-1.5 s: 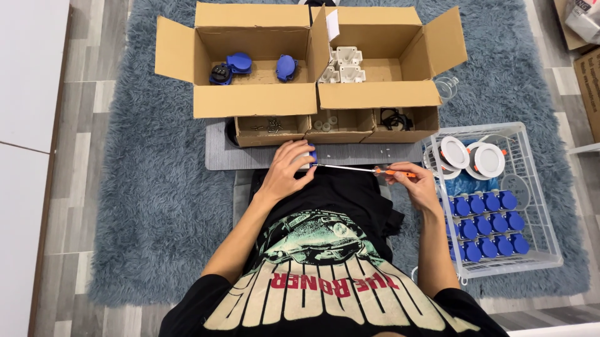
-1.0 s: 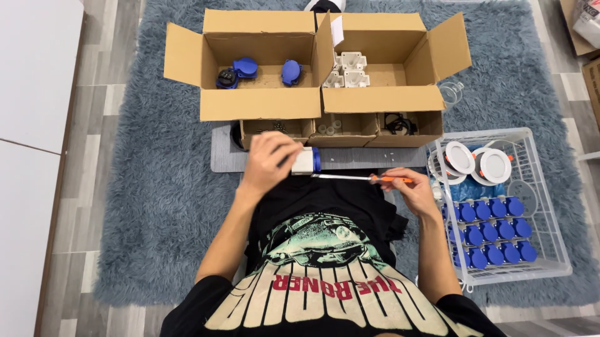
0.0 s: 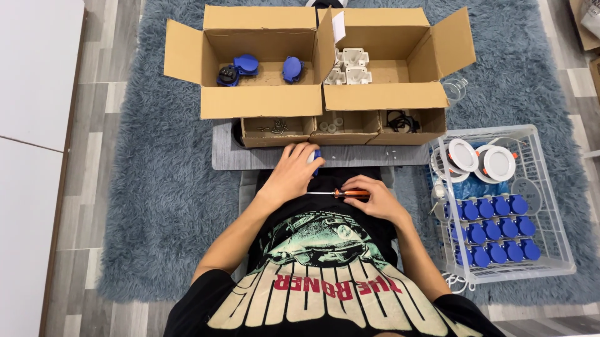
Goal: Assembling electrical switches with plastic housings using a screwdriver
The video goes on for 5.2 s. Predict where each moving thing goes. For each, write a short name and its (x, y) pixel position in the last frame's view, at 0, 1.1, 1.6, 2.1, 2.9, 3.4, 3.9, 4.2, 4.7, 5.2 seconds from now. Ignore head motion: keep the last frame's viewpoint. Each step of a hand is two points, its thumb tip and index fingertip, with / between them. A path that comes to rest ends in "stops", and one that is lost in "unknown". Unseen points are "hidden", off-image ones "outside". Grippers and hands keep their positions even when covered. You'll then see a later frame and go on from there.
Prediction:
orange-handled screwdriver: (330, 194) (329, 192) (333, 197) (343, 181) (345, 178) (345, 178) (338, 177) (335, 183) (333, 182) (328, 184)
blue lidded socket with black terminal block: (315, 161) (312, 171) (287, 156) (288, 153) (290, 158) (289, 157) (287, 157) (284, 158) (280, 156) (278, 155)
left hand: (309, 176)/(319, 163) (320, 184)/(317, 163) (269, 148)/(283, 140) (276, 150)/(293, 142) (302, 155)/(299, 151) (304, 151)/(299, 151) (301, 148)/(296, 154) (298, 147)/(294, 156) (296, 145)/(292, 155) (292, 145)/(288, 153)
right hand: (347, 201)/(344, 192) (341, 197)/(337, 189) (354, 205)/(348, 200) (363, 194)/(360, 185) (361, 191)/(362, 181) (358, 189)/(362, 180) (350, 190)/(350, 180) (347, 193)/(342, 188) (341, 193)/(342, 182) (344, 193)/(335, 193)

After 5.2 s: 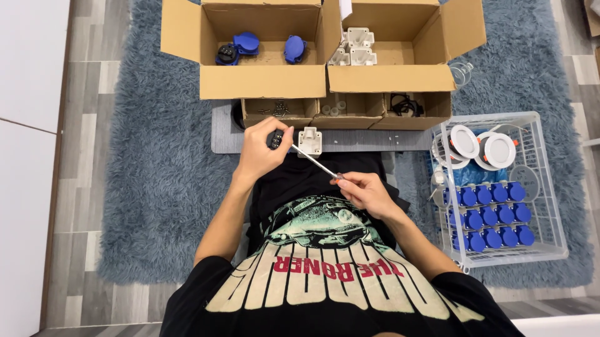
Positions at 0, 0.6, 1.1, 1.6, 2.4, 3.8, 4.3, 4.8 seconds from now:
right hand: (343, 180)/(334, 179) (336, 183)/(336, 175) (337, 184)/(335, 175) (334, 184)/(328, 182) (339, 186)/(333, 178) (342, 185)/(333, 194) (340, 188)/(333, 184) (338, 187)/(329, 187)

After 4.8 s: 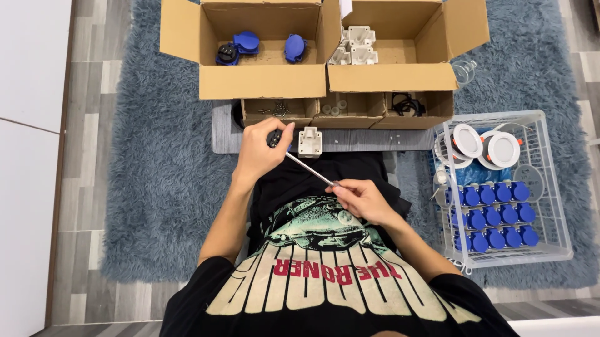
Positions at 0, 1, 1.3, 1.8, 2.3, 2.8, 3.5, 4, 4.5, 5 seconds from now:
blue lidded socket with black terminal block: (275, 139) (273, 140) (272, 141) (273, 142) (272, 141) (270, 141) (279, 155) (322, 172) (325, 182) (317, 187)
left hand: (292, 126)/(287, 140) (284, 123)/(280, 140) (283, 123)/(280, 141) (283, 123)/(280, 142) (279, 122)/(279, 143) (280, 124)/(280, 139) (300, 170)/(292, 144) (320, 160)/(334, 158) (315, 163)/(333, 171) (311, 163)/(319, 186)
right hand: (339, 187)/(329, 188) (329, 189)/(326, 181) (331, 188)/(329, 179) (329, 190)/(324, 193) (332, 190)/(322, 195) (329, 191)/(323, 187) (334, 184)/(334, 173) (317, 187)/(329, 155) (318, 194)/(323, 166) (336, 179)/(329, 173)

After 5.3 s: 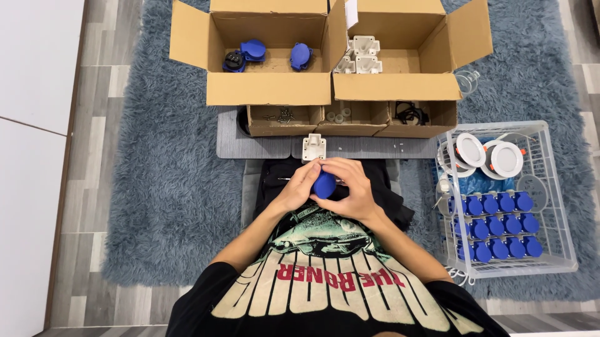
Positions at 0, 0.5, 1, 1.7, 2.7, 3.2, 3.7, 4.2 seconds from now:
blue lidded socket with black terminal block: (324, 183) (324, 188) (326, 182) (329, 173) stops
left hand: (317, 162)/(334, 173) (314, 165)/(327, 189) (319, 166)/(336, 166) (337, 186)/(335, 163) (324, 173)/(327, 156) (333, 182)/(329, 149) (331, 180)/(334, 160) (332, 182)/(329, 155)
right hand: (311, 191)/(323, 166) (352, 172)/(336, 173) (315, 193)/(327, 166) (336, 174)/(335, 154) (329, 182)/(331, 159) (330, 175)/(332, 160) (335, 173)/(336, 152) (334, 176)/(336, 149)

